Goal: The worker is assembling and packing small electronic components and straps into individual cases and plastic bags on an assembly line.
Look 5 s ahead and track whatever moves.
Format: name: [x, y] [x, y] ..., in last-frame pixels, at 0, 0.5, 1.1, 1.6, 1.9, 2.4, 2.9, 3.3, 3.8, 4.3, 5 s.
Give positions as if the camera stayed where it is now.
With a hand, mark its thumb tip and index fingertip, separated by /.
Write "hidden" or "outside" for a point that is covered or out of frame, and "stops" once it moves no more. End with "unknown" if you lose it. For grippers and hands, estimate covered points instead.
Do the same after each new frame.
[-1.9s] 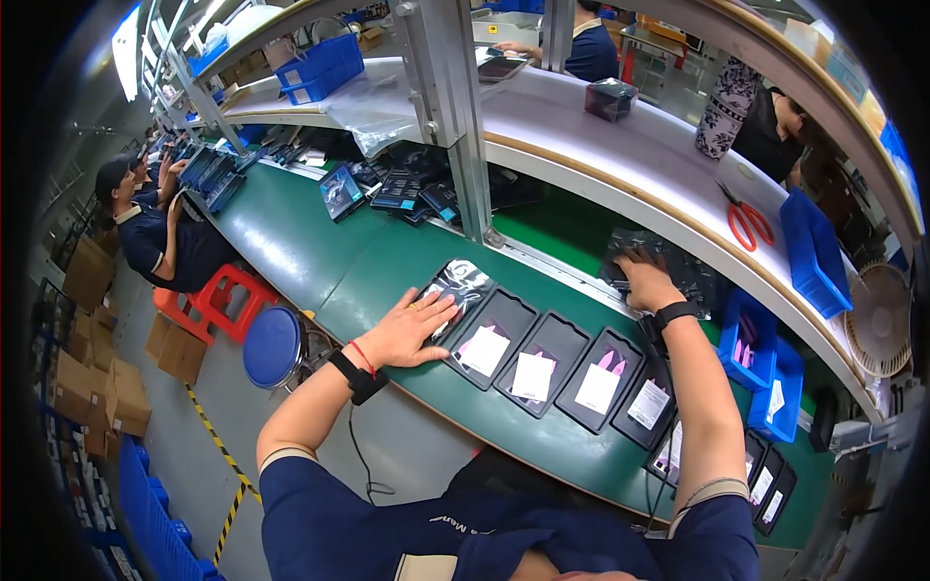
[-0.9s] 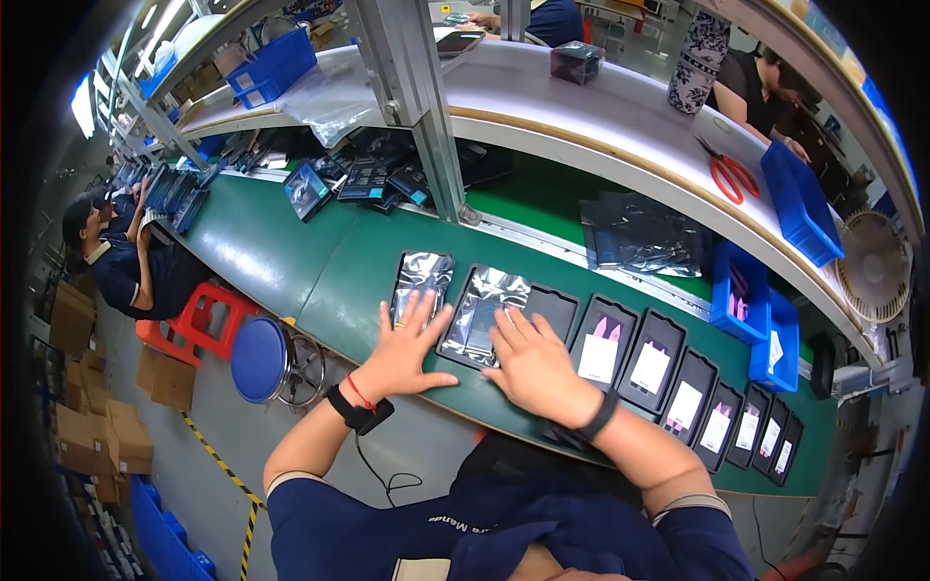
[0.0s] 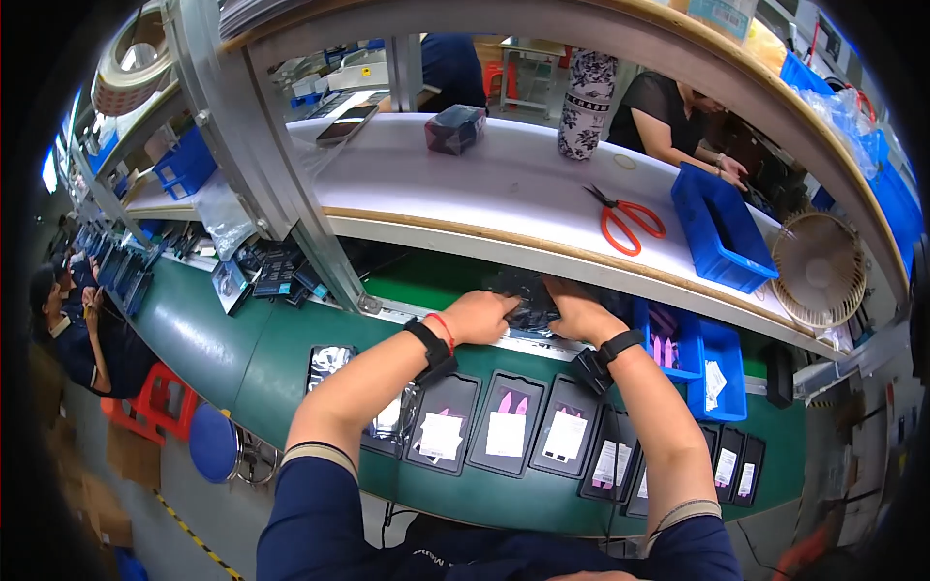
silver anti-static bag: [529, 308] [455, 412] [295, 388] stops
silver anti-static bag: hidden [537, 290] [510, 410] [513, 415] [513, 415] [513, 415] [513, 415] [420, 401] [361, 378] stops
silver anti-static bag: hidden hidden hidden [522, 298] [504, 327] [577, 416] [565, 424] [475, 415] [412, 410] [421, 420] [421, 420]
silver anti-static bag: hidden hidden hidden hidden hidden [528, 300] [622, 446] [532, 438] [465, 434] stops
black tray with label: [509, 424] [509, 424] [509, 424] [509, 424] [509, 424] [509, 424] [509, 424] [415, 417] [356, 393] stops
black tray with label: [565, 427] [565, 427] [565, 427] [565, 427] [565, 427] [565, 427] [564, 443] [471, 429] [401, 415] stops
black tray with label: [610, 456] [610, 456] [610, 456] [610, 456] [610, 456] [610, 456] [617, 467] [526, 457] [462, 443] stops
black tray with label: [639, 487] [639, 487] [639, 487] [639, 487] [639, 487] [639, 487] [639, 487] [639, 487] [639, 487] [632, 469] [543, 437]
black tray with label: [748, 471] [748, 471] [748, 471] [748, 471] [748, 471] [748, 471] [748, 471] [748, 471] [739, 472] [731, 474] [685, 460]
left hand: [502, 328]/[515, 295] [445, 479]/[458, 434] [497, 349]/[514, 305] [500, 301]/[512, 287] [473, 354]/[489, 333] [582, 470]/[583, 429] [588, 482]/[573, 431] [484, 457]/[487, 428] [406, 425]/[410, 390] [573, 538]/[619, 502] [522, 350]/[540, 307]
right hand: [557, 326]/[543, 274] [536, 314]/[522, 292] [517, 430]/[536, 418] [542, 318]/[535, 282] [520, 315]/[511, 281] [528, 298]/[523, 298] [604, 492]/[611, 460] [505, 497]/[508, 446] [720, 436]/[752, 413] [699, 489]/[736, 465] [698, 420]/[706, 412]

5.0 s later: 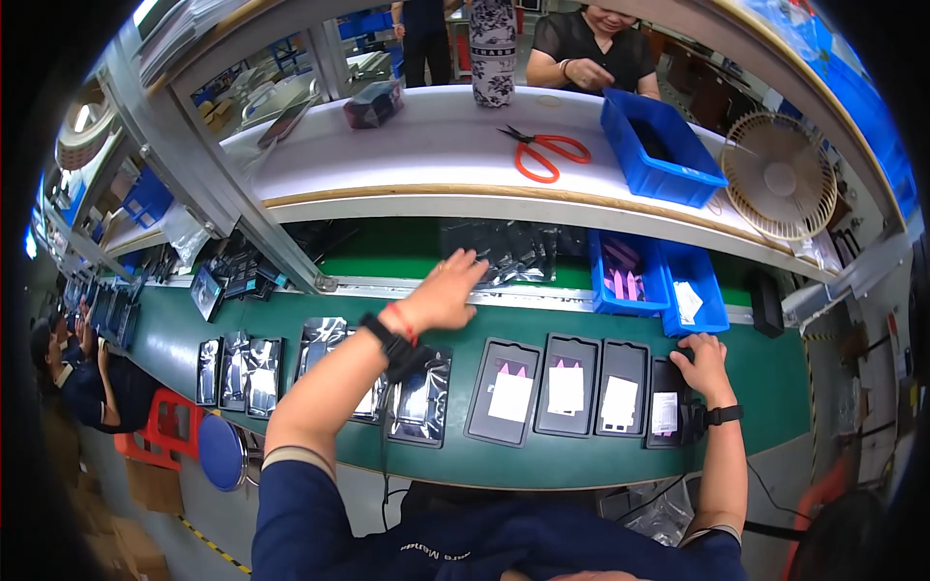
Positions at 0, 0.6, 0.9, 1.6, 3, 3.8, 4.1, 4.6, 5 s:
silver anti-static bag: [263, 376] [263, 376] [263, 376] [263, 376] [263, 376] [263, 376] [263, 376] [233, 363] [202, 360]
silver anti-static bag: [487, 259] [462, 258] [533, 391] [474, 386] [326, 380] stops
silver anti-static bag: hidden hidden hidden [468, 253] [378, 371] stops
silver anti-static bag: hidden hidden hidden hidden [488, 253] [614, 387] [428, 385] stops
silver anti-static bag: hidden hidden hidden hidden hidden [659, 391] [597, 385] [550, 383] [502, 396]
black tray with label: [506, 391] [506, 391] [510, 381] [474, 375] [472, 382] [472, 382] hidden hidden hidden
black tray with label: [668, 401] [676, 387] [676, 387] [676, 387] [676, 387] [655, 400] [601, 392] [553, 392] hidden
left hand: [471, 308]/[483, 262] [444, 281]/[455, 257] [524, 449]/[529, 408] [500, 448]/[483, 397] [450, 277]/[464, 259] [615, 453]/[616, 393] [482, 406]/[443, 363] [230, 372]/[207, 377] [248, 340]/[239, 314]
right hand: [675, 358]/[684, 348] [534, 279]/[525, 262] [477, 291]/[448, 252] [466, 277]/[456, 267] [522, 266]/[504, 243] [636, 453]/[650, 405] [616, 444]/[621, 395] [549, 448]/[554, 402] [517, 384]/[520, 342]

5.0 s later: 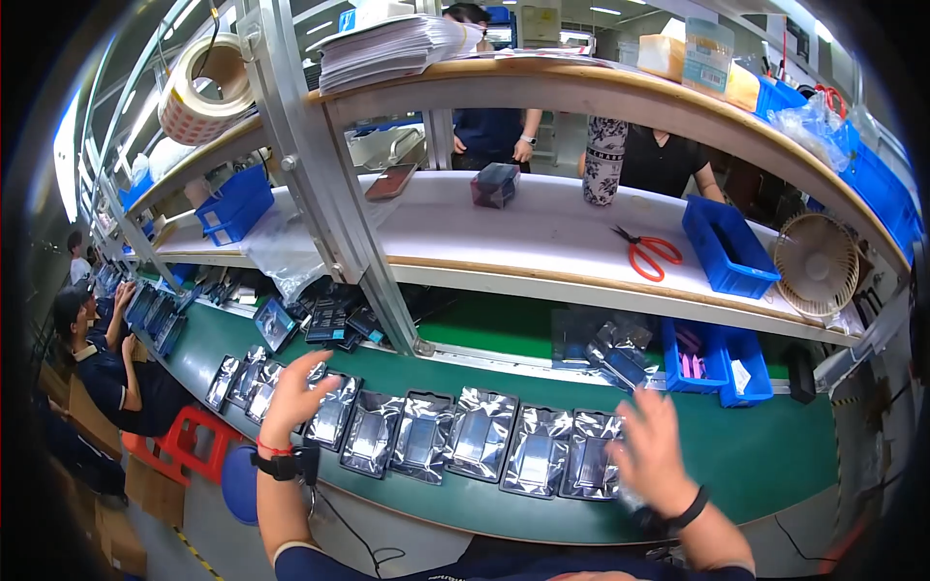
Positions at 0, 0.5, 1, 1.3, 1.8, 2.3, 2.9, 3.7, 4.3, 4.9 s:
red-handled scissors: [647, 253] [642, 256] [673, 392] [641, 497] [640, 508] [631, 497] [634, 490] [601, 255] [609, 248] [609, 248]
clear plastic packet: [494, 184] [495, 176] [529, 311] [586, 422] [598, 433] [598, 435] [594, 450] [554, 432] [588, 430] [615, 458]
bundle of purple straps: hidden hidden [531, 317] [584, 428] [596, 439] [594, 443] [591, 455] [548, 441] [577, 437] [607, 461]
left hand: [336, 384]/[327, 356] [511, 186]/[477, 160] [545, 352]/[522, 282] [594, 445]/[576, 394] [595, 453]/[596, 411] [582, 454]/[598, 412] [568, 471]/[601, 429] [550, 465]/[534, 410] [578, 460]/[564, 407] [589, 450]/[593, 439]
right hand: [614, 448]/[624, 412] [662, 267]/[659, 267] [652, 398]/[668, 395] [610, 518]/[646, 488] [612, 525]/[645, 502] [611, 504]/[642, 490] [604, 509]/[635, 495] [610, 268]/[625, 261] [636, 420]/[639, 403] [673, 466]/[663, 460]

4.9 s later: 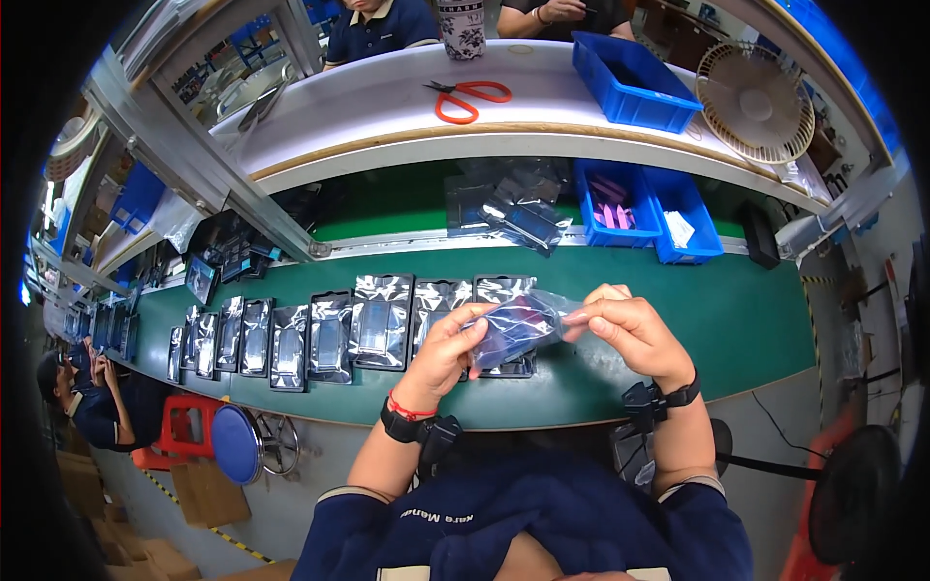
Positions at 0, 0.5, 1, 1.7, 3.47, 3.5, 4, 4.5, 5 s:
clear plastic packet: [519, 328] [512, 333] [546, 305] [580, 276] [473, 289] [474, 288] [495, 288] [672, 445] hidden
bundle of purple straps: [509, 333] [508, 334] [546, 308] [580, 298] [606, 203] [607, 202] [621, 209] stops
left hand: [486, 322]/[497, 309] [468, 290]/[495, 301] [534, 288]/[531, 294] [561, 231]/[554, 258] [395, 261]/[413, 272] [396, 261]/[414, 273] [420, 264]/[438, 278] [572, 368]/[589, 324] [475, 352]/[483, 318]
right hand: [587, 332]/[573, 325] [550, 366]/[538, 315] [558, 328]/[549, 293] [595, 323]/[588, 289] [597, 201]/[616, 209] [598, 206]/[619, 211] [653, 202]/[646, 202] [678, 444]/[675, 433] [707, 354]/[707, 352]

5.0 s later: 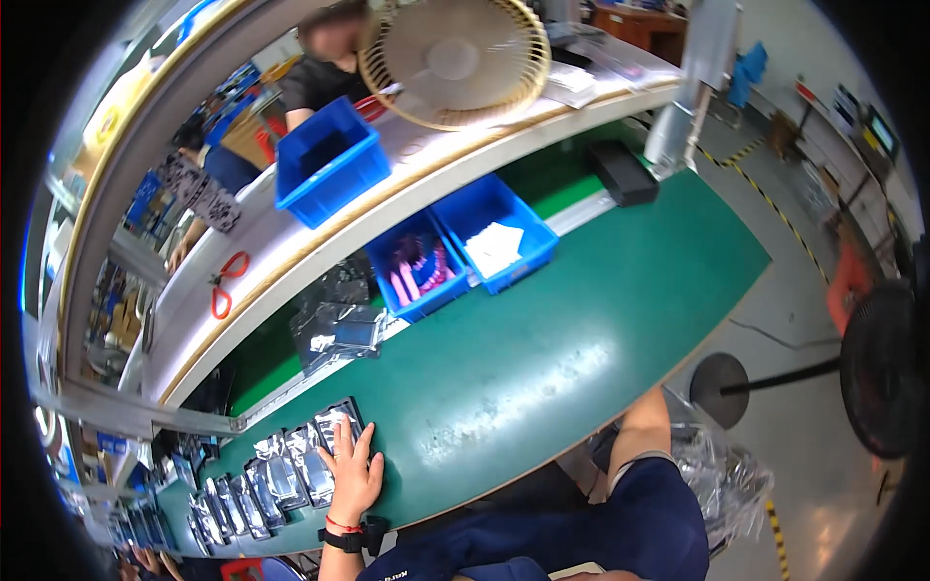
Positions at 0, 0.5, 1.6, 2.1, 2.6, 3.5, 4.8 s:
large clear plastic bag: [719, 479] [719, 479] [714, 478] [681, 476] [692, 468] [706, 482] [701, 501]
tall stack of black trays: hidden hidden [663, 503] [676, 512] [686, 519] [688, 530] [686, 538]
left hand: [375, 460]/[367, 428] [346, 471]/[335, 441] [474, 491]/[482, 479] [518, 510]/[525, 498] [508, 509]/[515, 501] [499, 505]/[508, 498] [507, 506]/[514, 502]
right hand: [646, 317]/[646, 313] [785, 257]/[798, 251] [686, 487]/[674, 506] [724, 531]/[735, 531] [729, 517]/[729, 522] [731, 527]/[729, 532] [726, 531]/[722, 521]

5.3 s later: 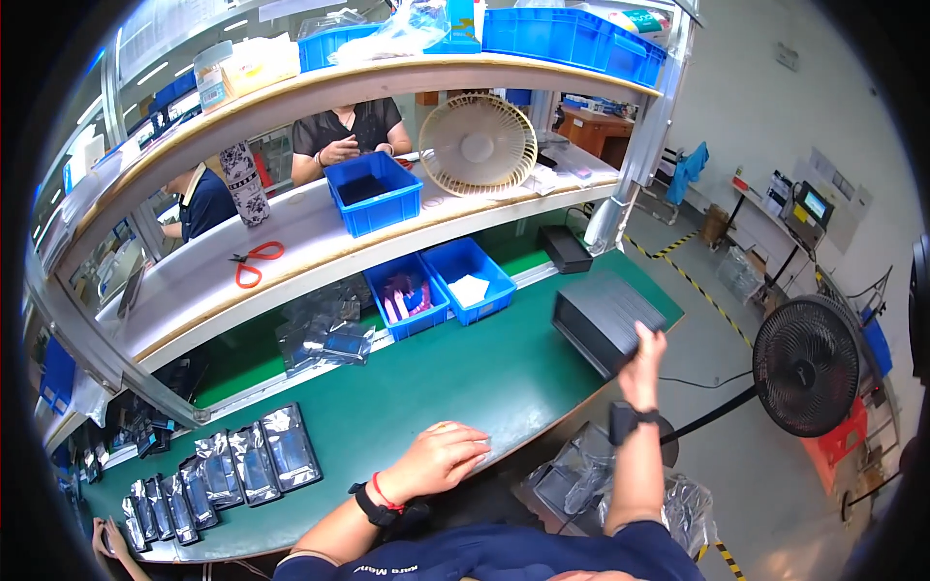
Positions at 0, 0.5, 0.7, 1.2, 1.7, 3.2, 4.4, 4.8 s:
tall stack of black trays: [606, 321] [533, 264] stops
short stack of black trays: [565, 248] [565, 248] [574, 252] [584, 319] [410, 409] [489, 390] [583, 369] [554, 375]
empty black tray: hidden hidden hidden hidden hidden hidden [531, 408] [494, 395]
left hand: [481, 460]/[486, 453] [403, 441]/[404, 435] [396, 439]/[397, 432] [464, 413]/[466, 406] [389, 393]/[385, 393] [421, 388]/[410, 407] [547, 382]/[537, 398] [543, 362]/[531, 375]
right hand: [642, 324]/[646, 318] [590, 254]/[608, 259] [583, 263]/[594, 269] [602, 352]/[615, 341] [425, 462]/[440, 438] [511, 349]/[514, 359] [604, 337]/[600, 349] [561, 341]/[559, 352]

